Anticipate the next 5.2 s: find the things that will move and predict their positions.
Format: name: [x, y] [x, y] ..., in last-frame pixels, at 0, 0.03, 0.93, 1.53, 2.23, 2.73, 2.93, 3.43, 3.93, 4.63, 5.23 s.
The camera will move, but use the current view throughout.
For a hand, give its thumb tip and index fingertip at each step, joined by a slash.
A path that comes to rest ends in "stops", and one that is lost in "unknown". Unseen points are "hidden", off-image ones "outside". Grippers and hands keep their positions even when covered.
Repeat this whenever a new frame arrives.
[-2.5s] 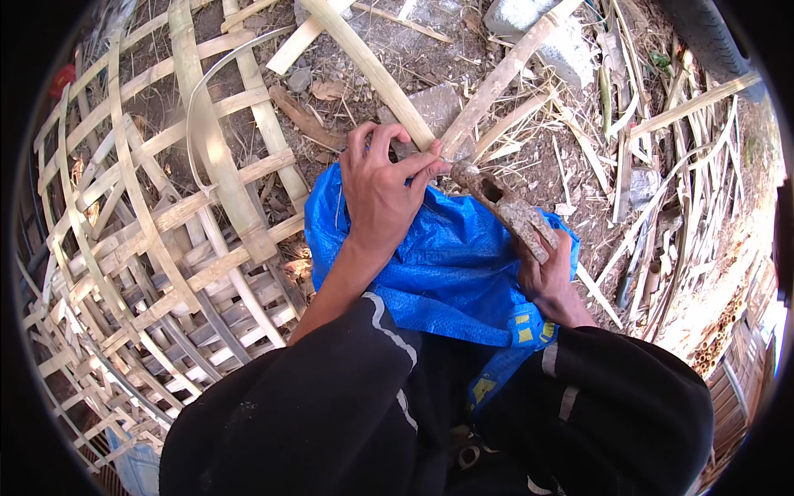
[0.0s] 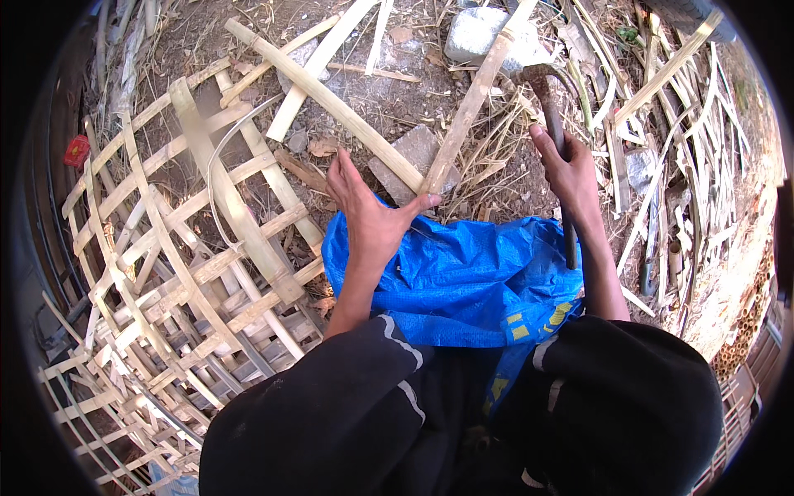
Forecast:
rusty claw hammer: [555, 126] [557, 123] [576, 79] [564, 107] [453, 140] [448, 140] [451, 139] [444, 144] [453, 152] [448, 176] [559, 63]
V-shaped pair of joined bamboo strips: [429, 188] [429, 187] [406, 184] [416, 186] [416, 178] [416, 181] [418, 178] [412, 185] [387, 170] [367, 153] [358, 169]
flat brown square brick: [414, 159] [414, 159] [414, 159] [414, 159] [414, 159] [414, 159] [414, 159] [414, 159] [414, 159] [391, 119] [379, 54]
left hand: [432, 196]/[352, 146] [431, 197]/[351, 146] [414, 193]/[361, 145] [416, 198]/[374, 126] [392, 147]/[387, 127] [386, 147]/[380, 126] [393, 151]/[380, 130] [423, 189]/[363, 156] [403, 181]/[346, 149] [355, 157]/[297, 121] [342, 178]/[294, 124]
right hand: [532, 130]/[544, 161] [533, 125]/[547, 156] [534, 82]/[566, 80] [518, 120]/[543, 135] [441, 163]/[443, 135] [443, 158]/[438, 127] [448, 154]/[440, 124] [444, 164]/[440, 133] [447, 167]/[456, 136] [448, 185]/[476, 171] [528, 80]/[553, 63]

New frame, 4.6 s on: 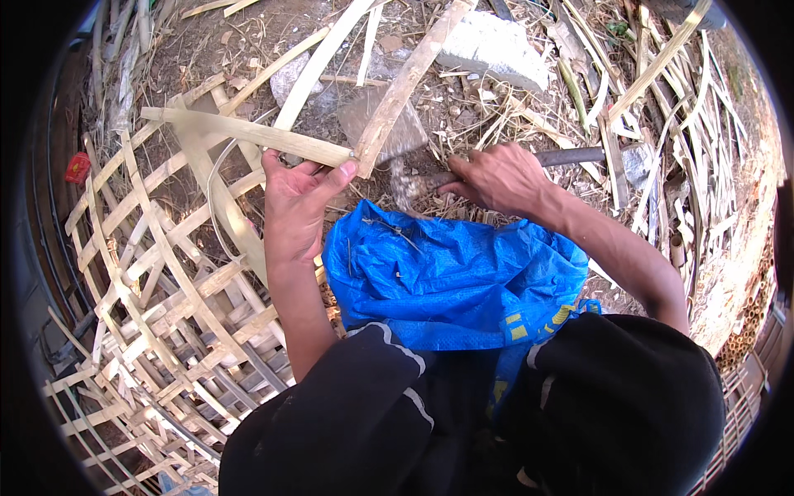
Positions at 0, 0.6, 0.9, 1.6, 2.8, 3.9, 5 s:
rusty claw hammer: [444, 180] [550, 60] [552, 47] [489, 143] [426, 144] [418, 141] [424, 138]
V-shaped pair of joined bamboo strips: [362, 161] [353, 178] [332, 192] [358, 207] [386, 167] stops
flat brown square brick: [385, 126] [373, 60] stops
large white stone block: [491, 51] [491, 51] [490, 44] [398, 157] stops
left hand: [350, 167]/[292, 133] [338, 188]/[289, 137] [319, 203]/[260, 150] [345, 217]/[257, 161] [390, 179]/[328, 134] [377, 182]/[361, 144] [383, 180]/[383, 172]
right hand: [445, 189]/[472, 174] [520, 79]/[545, 61] [518, 71]/[538, 53] [446, 176]/[454, 132] [408, 159]/[413, 135] [407, 159]/[411, 136] [402, 161]/[420, 136]

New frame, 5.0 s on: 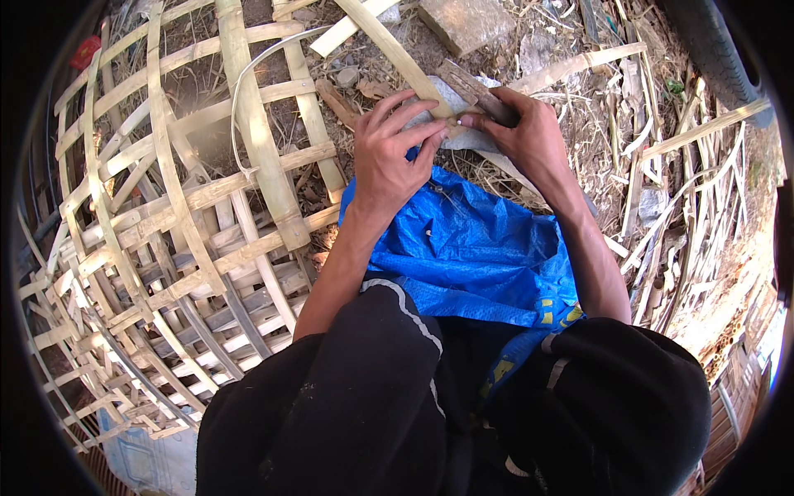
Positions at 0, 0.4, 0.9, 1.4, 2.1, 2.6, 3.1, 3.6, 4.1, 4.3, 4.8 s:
rusty claw hammer: [494, 107] [500, 106] [516, 143] [524, 143] [518, 106] [501, 107] [539, 115] [566, 197] [571, 201] [569, 198] [551, 186]
V-shaped pair of joined bamboo strips: [449, 120] [453, 120] [449, 115] [452, 121] [450, 126] [450, 126] [452, 127] [440, 141] [435, 163] stops
left hand: [440, 132]/[443, 124] [452, 137]/[441, 131] [456, 137]/[444, 130] [453, 138]/[443, 130] [445, 146]/[442, 132] [445, 148]/[438, 92] [482, 20]/[456, 45] [595, 47]/[556, 47] [597, 76]/[565, 72] [599, 88]/[566, 75] [604, 97]/[574, 75]
right hand: [468, 120]/[487, 104] [479, 110]/[494, 94] [517, 165]/[525, 169] [522, 164]/[526, 159] [492, 113]/[518, 129] [477, 117]/[507, 125] [517, 115]/[539, 145] [560, 208]/[553, 222] [569, 205]/[558, 209] [566, 201]/[556, 204] [547, 201]/[546, 196]

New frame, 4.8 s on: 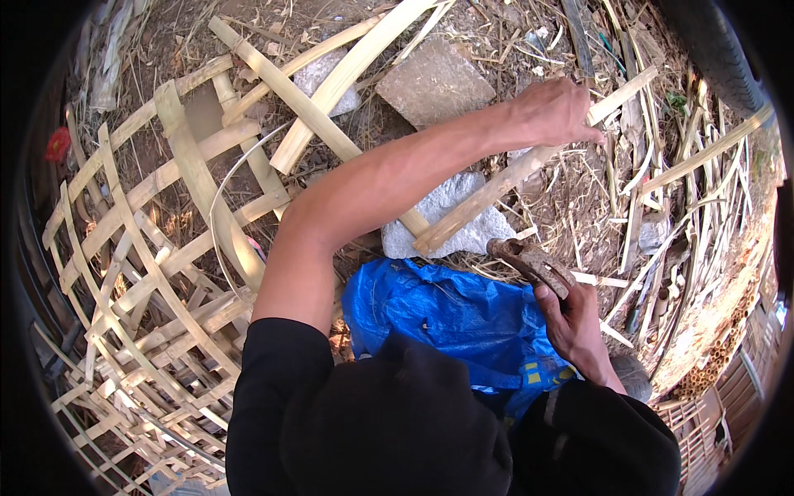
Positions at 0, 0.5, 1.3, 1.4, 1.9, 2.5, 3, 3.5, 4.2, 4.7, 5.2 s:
rusty claw hammer: [540, 270] [516, 277] [506, 277] [506, 277] [501, 276] [494, 310] [492, 307] [492, 307] [505, 294] [499, 317] [509, 323]
V-shaped pair of joined bamboo strips: [427, 242] [442, 244] [440, 243] [441, 243] [442, 239] [435, 241] [441, 239] [442, 238] [449, 237] stops
left hand: [599, 144]/[565, 120] [604, 127]/[576, 118] [601, 123]/[572, 119] [604, 124]/[575, 120] [605, 120]/[577, 115] [599, 124]/[568, 119] [607, 123]/[576, 120] [606, 119]/[576, 116] [607, 127]/[579, 124] [604, 126]/[576, 121] [612, 133]/[585, 128]
right hand: [534, 289]/[535, 278] [517, 297]/[521, 278] [510, 296]/[508, 276] [510, 296]/[508, 275] [503, 295]/[507, 278] [489, 319]/[503, 297] [489, 320]/[506, 297] [483, 321]/[508, 299] [492, 310]/[509, 295] [488, 327]/[509, 303] [492, 339]/[517, 304]

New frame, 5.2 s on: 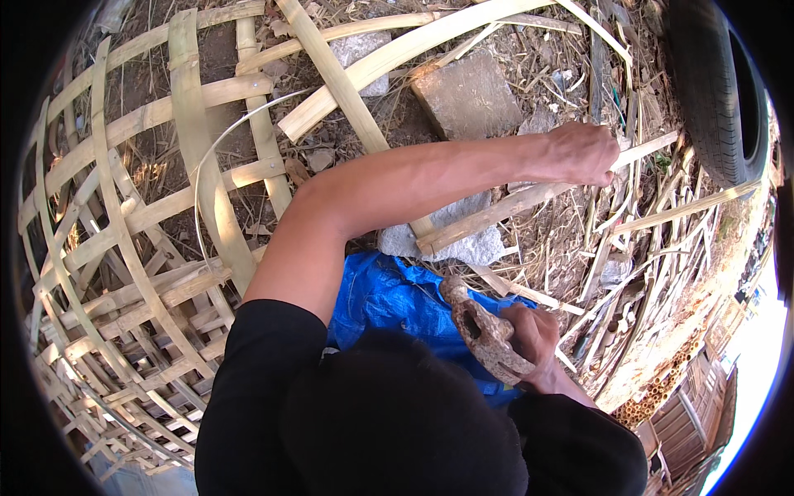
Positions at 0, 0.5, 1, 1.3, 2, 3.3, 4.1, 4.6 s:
rusty claw hammer: [490, 332] [481, 324] [472, 342] [478, 335] [492, 340] [477, 355] [465, 337] [490, 337]
left hand: [601, 177]/[578, 167] [601, 174]/[575, 166] [600, 175]/[577, 166] [597, 171]/[576, 161] [599, 174]/[575, 164] [598, 173]/[575, 162] [597, 176]/[574, 164] [587, 168]/[564, 158]
right hand: [473, 346]/[498, 316] [471, 334]/[488, 312] [463, 336]/[485, 316] [469, 343]/[493, 321] [474, 336]/[494, 315] [464, 353]/[490, 325] [456, 344]/[483, 319] [467, 340]/[486, 320]

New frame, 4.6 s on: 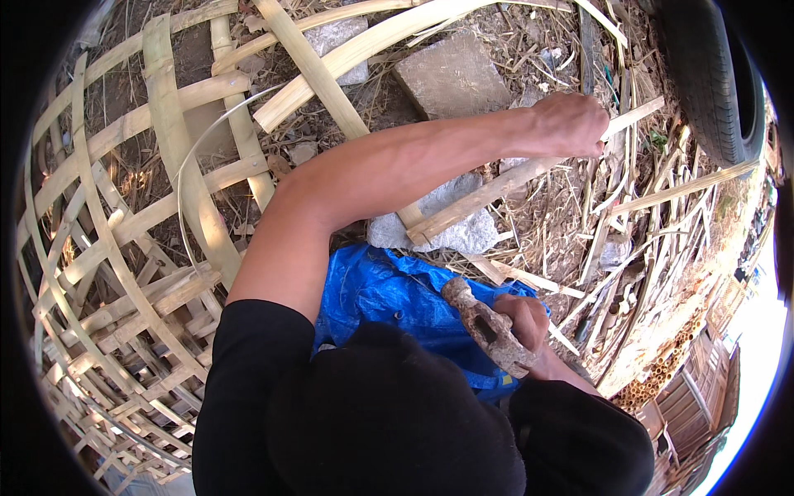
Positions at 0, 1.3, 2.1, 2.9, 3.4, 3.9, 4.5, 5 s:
rusty claw hammer: [494, 326] [495, 301] [484, 335] [534, 314] [504, 326] [524, 336] [477, 291] [494, 330]
right hand: [470, 330]/[489, 308] [488, 309]/[497, 303] [470, 347]/[490, 311] [522, 314]/[512, 301] [481, 324]/[500, 302] [485, 325]/[506, 312] [468, 308]/[488, 296] [474, 340]/[496, 308]

